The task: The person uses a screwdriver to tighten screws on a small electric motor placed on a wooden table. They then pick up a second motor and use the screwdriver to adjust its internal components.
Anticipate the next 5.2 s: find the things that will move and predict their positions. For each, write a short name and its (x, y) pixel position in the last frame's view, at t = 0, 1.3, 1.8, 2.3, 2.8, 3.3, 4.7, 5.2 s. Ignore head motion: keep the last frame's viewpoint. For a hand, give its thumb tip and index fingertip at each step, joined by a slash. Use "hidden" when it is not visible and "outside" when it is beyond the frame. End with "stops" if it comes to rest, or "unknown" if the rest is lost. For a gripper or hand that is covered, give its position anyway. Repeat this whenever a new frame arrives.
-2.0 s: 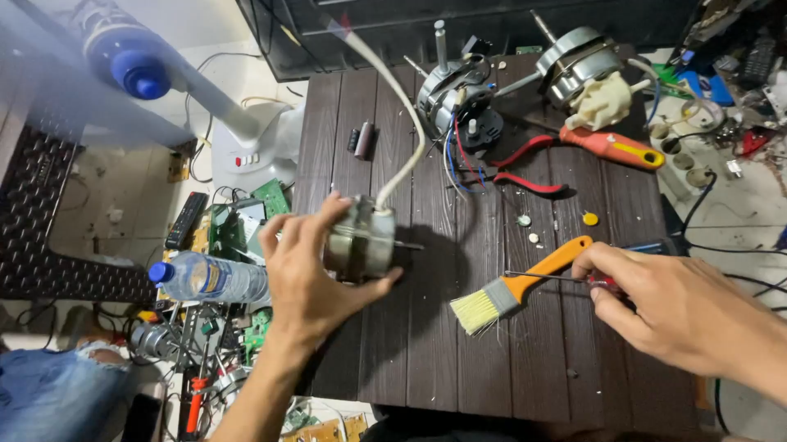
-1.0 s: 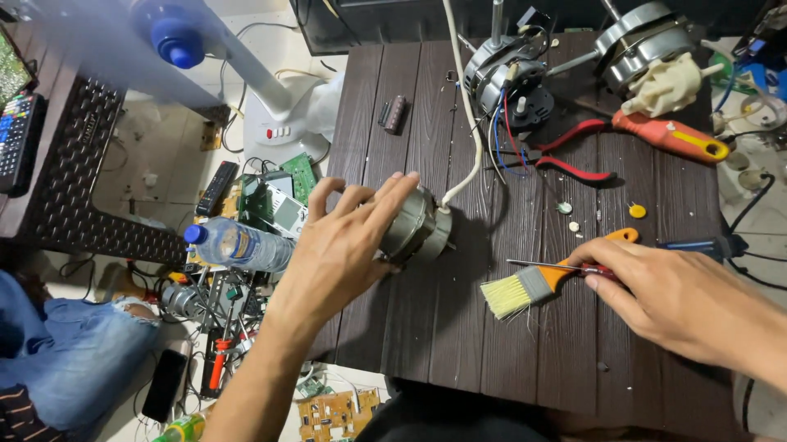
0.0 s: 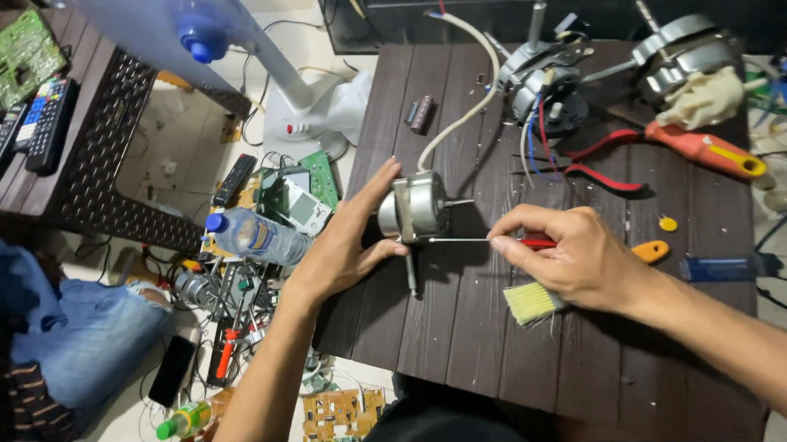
small red-handled screwdriver: (510, 241) (492, 234) (497, 237) stops
left hand: (412, 254)/(396, 164) (408, 245)/(398, 167) (402, 242)/(398, 165) (402, 240)/(400, 166) (402, 239)/(398, 166) (400, 239)/(397, 168) (400, 242)/(390, 232) (399, 241)/(388, 232)
right hand: (501, 242)/(492, 244) (492, 235)/(473, 224) (504, 229)/(500, 247) (492, 256)/(477, 210) (504, 236)/(516, 236) (500, 250)/(501, 236) (491, 258)/(491, 211) (500, 223)/(499, 234)

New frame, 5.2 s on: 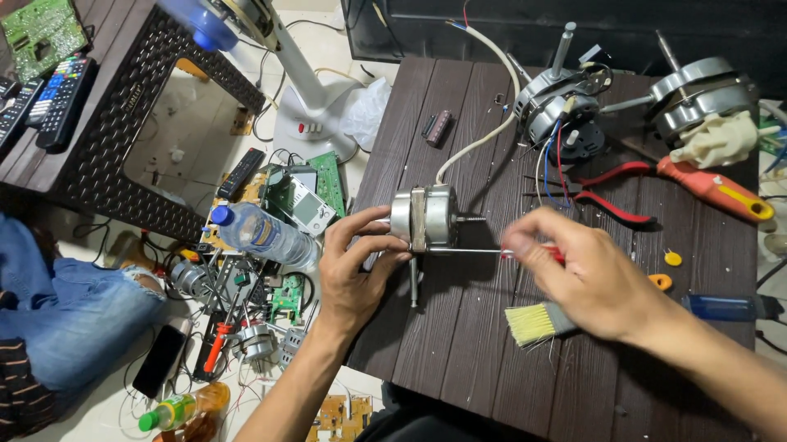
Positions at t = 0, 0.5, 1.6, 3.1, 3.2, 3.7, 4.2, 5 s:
small red-handled screwdriver: (508, 253) (507, 248) (505, 252) (453, 273) (454, 277) (600, 222) (689, 237) (643, 256)
small metal bolt with nut: hidden hidden hidden hidden hidden hidden (603, 180) (581, 209)
left hand: (408, 252)/(398, 243) (406, 252)/(398, 244) (407, 253)/(397, 244) (399, 246)/(401, 239) (402, 247)/(400, 242) (464, 218)/(467, 207) (577, 181)/(584, 146) (561, 216)/(564, 199)
right hand: (511, 245)/(508, 254) (508, 258)/(505, 248) (505, 266)/(496, 256) (431, 254)/(432, 252) (433, 256)/(434, 252) (537, 196)/(543, 191) (629, 189)/(638, 178) (600, 206)/(605, 199)

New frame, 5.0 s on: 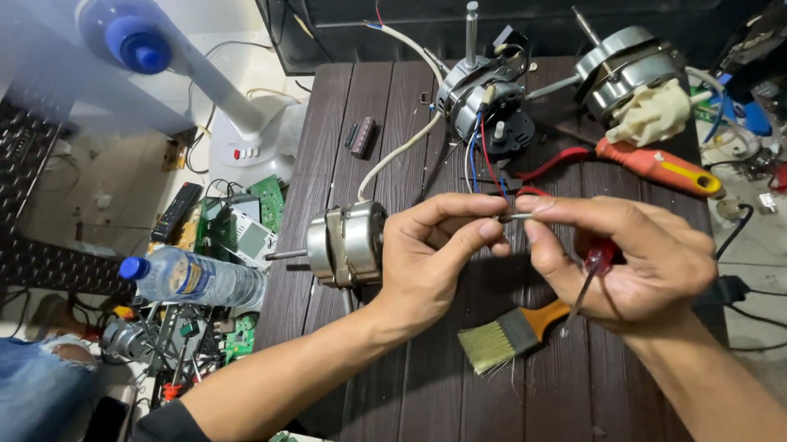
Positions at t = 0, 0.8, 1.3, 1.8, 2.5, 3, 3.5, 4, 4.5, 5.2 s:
small red-handled screwdriver: (593, 268) (594, 263) (587, 260) (589, 276) (593, 274) (590, 272) (597, 275) (596, 282) (604, 292) (576, 271)
small metal bolt with nut: (516, 217) (512, 223) (517, 221) (517, 229) (514, 232) (513, 231) (519, 239) (519, 249) (524, 251) (514, 257)
left hand: (496, 228)/(498, 207) (495, 234)/(500, 214) (495, 232)/(500, 210) (494, 232)/(502, 216) (503, 249)/(499, 210) (508, 242)/(501, 205) (510, 243)/(506, 211) (526, 283)/(508, 203) (514, 246)/(509, 197) (460, 207)/(444, 157)
right hand: (536, 212)/(540, 203) (535, 219)/(538, 214) (522, 224)/(533, 210) (527, 232)/(535, 222) (538, 231)/(541, 235) (535, 231)/(538, 235) (542, 233)/(540, 239) (543, 244)/(541, 255) (549, 249)/(542, 262) (528, 245)/(566, 273)

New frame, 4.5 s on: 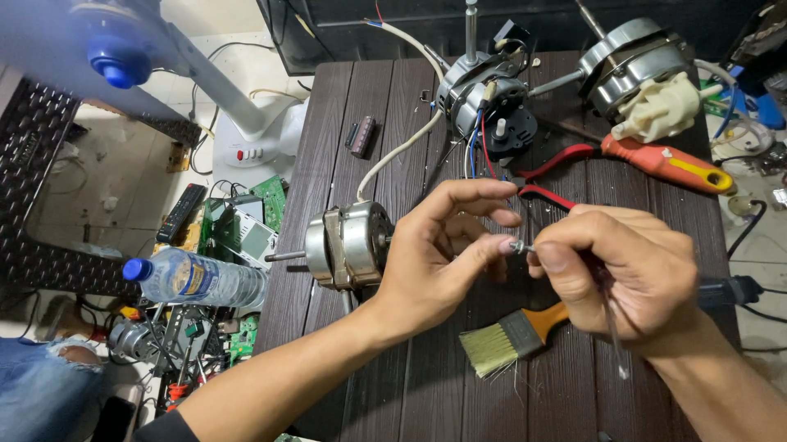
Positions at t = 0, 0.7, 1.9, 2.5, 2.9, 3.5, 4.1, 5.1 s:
silver electric motor with white cable: (347, 246) (347, 246) (349, 207) (374, 185) (378, 182) (355, 186) (358, 210) (362, 246)
small red-handled screwdriver: (604, 289) (577, 267) hidden (498, 228) (476, 247) (486, 247) (542, 218) (549, 245)
left hand: (512, 242)/(508, 192) (454, 202)/(437, 150) (348, 260)/(349, 145) (343, 183)/(373, 158) (342, 192)/(392, 167) (300, 184)/(389, 170) (388, 273)/(339, 126) (362, 299)/(366, 200)
right hand: (547, 245)/(541, 258) (528, 241)/(567, 270) (524, 234)/(512, 203) (497, 240)/(491, 217) (470, 261)/(466, 232) (490, 259)/(483, 240) (538, 229)/(539, 202) (540, 249)/(520, 216)

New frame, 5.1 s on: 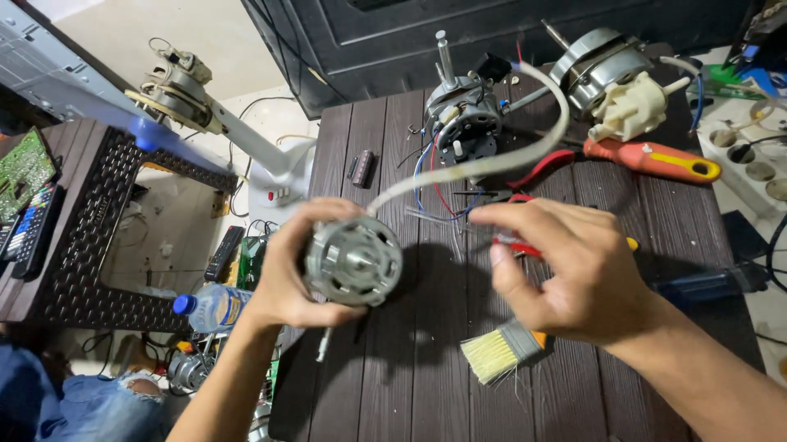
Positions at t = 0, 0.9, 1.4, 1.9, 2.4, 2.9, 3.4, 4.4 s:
silver electric motor with white cable: (352, 260) (404, 282) (405, 264) (392, 251) (377, 228) (370, 228) stops
small red-handled screwdriver: (507, 242) (460, 292) (454, 283) (449, 278) (473, 240) (468, 249) (468, 251) (425, 253)
left hand: (354, 307)/(350, 219) (374, 231)/(423, 320) (387, 203)/(402, 263) (407, 371)/(355, 223) (393, 272)/(362, 185) (360, 265)/(357, 190) (380, 281)/(361, 193) (373, 272)/(379, 206)
right hand: (498, 247)/(478, 219) (433, 340)/(425, 231) (416, 319)/(437, 223) (432, 293)/(428, 235) (464, 247)/(464, 229) (462, 255)/(459, 244) (459, 256)/(447, 253) (423, 258)/(465, 257)

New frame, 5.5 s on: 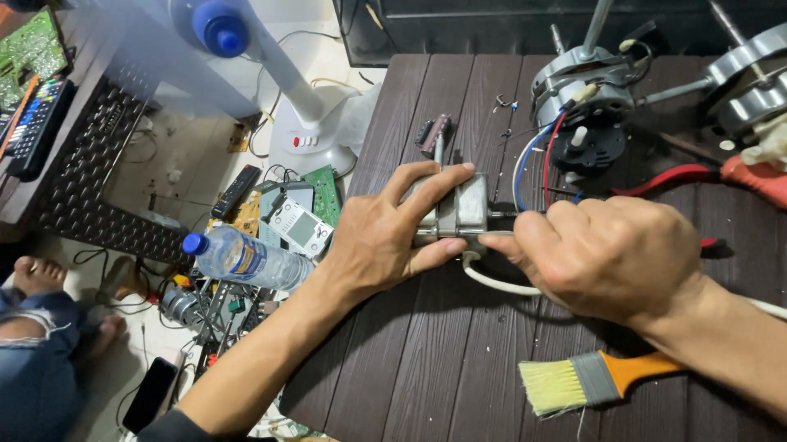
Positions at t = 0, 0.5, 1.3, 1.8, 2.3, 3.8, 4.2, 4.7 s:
silver electric motor with white cable: (450, 207) (460, 222) (458, 215) (456, 210) (455, 218) (462, 224) (466, 228) (460, 226)
small red-handled screwdriver: (492, 233) (500, 245) hidden hidden (577, 242) (719, 389) (627, 336) (595, 344)
left hand: (465, 244)/(463, 170) (490, 278)/(464, 176) (487, 263)/(448, 169) (484, 257)/(447, 164) (484, 263)/(449, 169) (480, 262)/(471, 192) (483, 265)/(463, 185) (480, 266)/(447, 178)
right hand: (485, 242)/(562, 254) (497, 244)/(581, 256) (495, 239)/(568, 243) (491, 229)/(570, 231) (577, 247)/(601, 229) (697, 395)/(704, 371) (630, 343)/(627, 327) (595, 287)/(594, 266)

